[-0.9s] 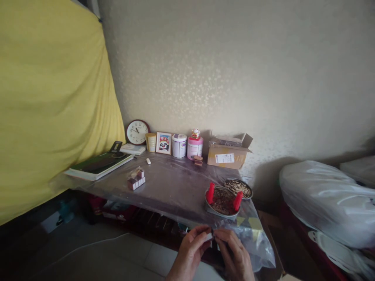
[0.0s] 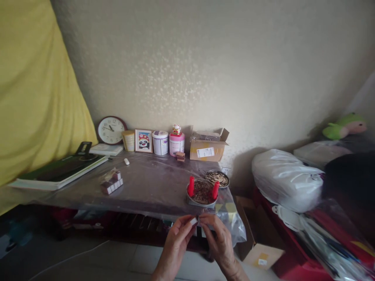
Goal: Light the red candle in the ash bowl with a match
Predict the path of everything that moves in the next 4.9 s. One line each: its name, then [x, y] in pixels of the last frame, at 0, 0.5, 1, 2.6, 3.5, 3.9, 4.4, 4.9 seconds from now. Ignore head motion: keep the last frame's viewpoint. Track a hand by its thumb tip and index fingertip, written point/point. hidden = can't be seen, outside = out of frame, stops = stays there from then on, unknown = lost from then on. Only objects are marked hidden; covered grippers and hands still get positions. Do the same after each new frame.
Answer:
wooden matchstick: [198, 219] [201, 216] [204, 217] [231, 191] [219, 185] stops
right hand: [204, 225]/[200, 224] [209, 224]/[204, 222] [215, 224]/[209, 221] [236, 195]/[235, 194] [222, 191]/[221, 191] [223, 190]/[222, 190] stops

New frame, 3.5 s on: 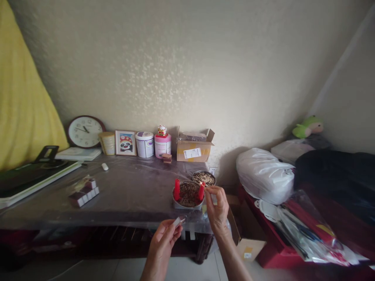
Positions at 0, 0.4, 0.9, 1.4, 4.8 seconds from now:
small matchbox: [178, 223] [177, 224] [177, 224] [178, 223] [181, 243]
left hand: [174, 222]/[177, 220] [174, 223]/[177, 221] [174, 224]/[177, 222] [173, 223]/[177, 221] [178, 239]/[178, 236]
right hand: [207, 191]/[207, 192] [208, 190]/[207, 191] [209, 191]/[208, 191] [210, 190]/[210, 191] [182, 248]/[182, 242]

